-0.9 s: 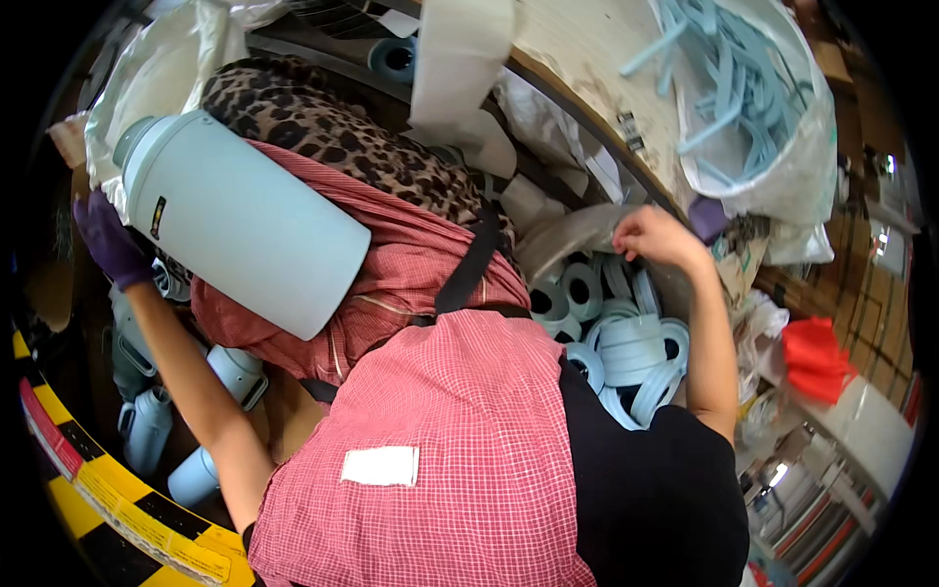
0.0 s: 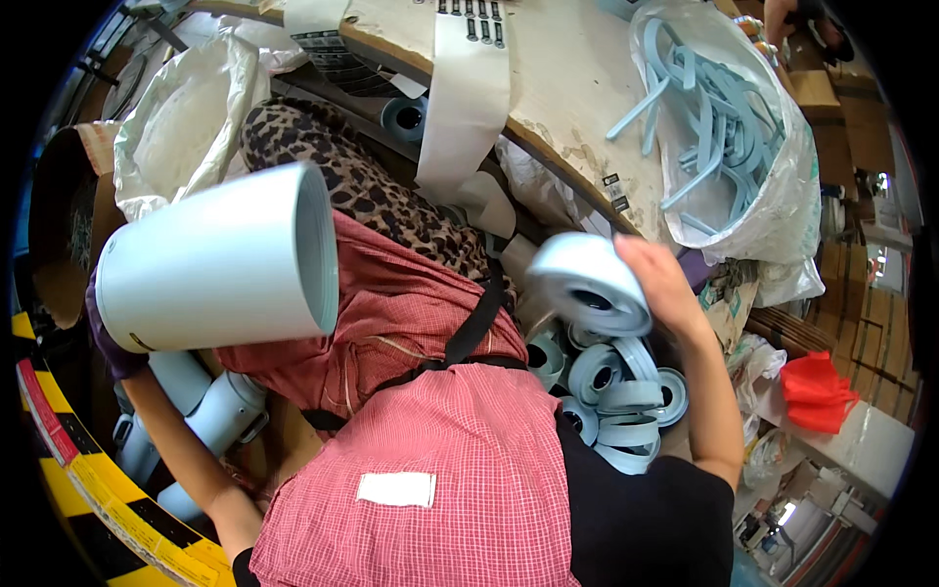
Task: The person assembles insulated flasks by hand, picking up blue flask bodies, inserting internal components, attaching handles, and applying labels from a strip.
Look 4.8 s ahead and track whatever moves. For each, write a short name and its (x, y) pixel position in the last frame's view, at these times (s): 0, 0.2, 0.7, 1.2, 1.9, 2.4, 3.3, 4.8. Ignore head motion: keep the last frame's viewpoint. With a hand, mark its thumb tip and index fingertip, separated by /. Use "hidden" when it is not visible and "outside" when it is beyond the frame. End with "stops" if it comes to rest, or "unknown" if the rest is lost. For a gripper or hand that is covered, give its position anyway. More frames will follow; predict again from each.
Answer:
light blue flask body: (217, 261) (195, 208) (160, 308) (275, 282) (195, 361) (209, 331) (349, 278) (319, 294)
round light blue flask base cap: (590, 285) (444, 283) (425, 278) (449, 129) (359, 284) (365, 279) hidden hidden
light blue U-shaped carrying handle: hidden hidden hidden hidden hidden hidden (353, 162) (186, 140)
left hand: (105, 291)/(104, 265) (151, 314)/(131, 300) (193, 402)/(176, 392) (213, 371)/(201, 361) (101, 485)/(37, 392) (119, 486)/(66, 359) (383, 393)/(337, 340) (258, 535)/(95, 461)
right hand: (611, 248)/(605, 268) (458, 201)/(438, 206) (447, 310)/(403, 323) (375, 295)/(334, 245) (619, 122)/(616, 101) (730, 95)/(735, 93) (468, 91)/outside (222, 117)/(204, 92)

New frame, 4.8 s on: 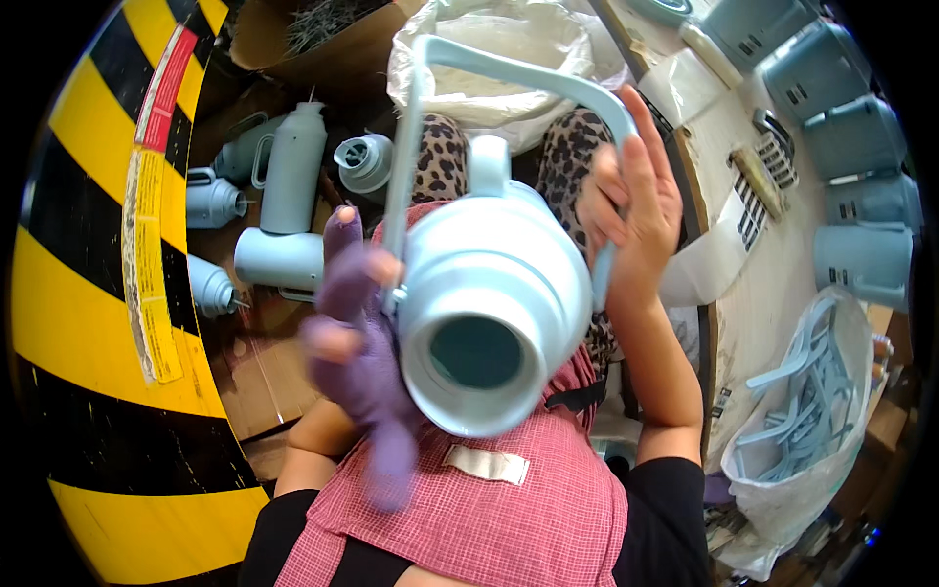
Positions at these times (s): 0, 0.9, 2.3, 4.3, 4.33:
light blue flask body: (491, 279) (579, 321) (873, 226) stops
light blue U-shaped carrying handle: (509, 70) (595, 105) (866, 197) stops
left hand: (476, 465)/(310, 231) (422, 292)/(440, 228) (400, 193)/(402, 172) (646, 111)/(650, 128) (645, 109)/(648, 128)
right hand: (641, 148)/(624, 99) (632, 242)/(641, 165) (828, 246)/(843, 266) (680, 71)/(683, 58) (681, 71)/(685, 54)

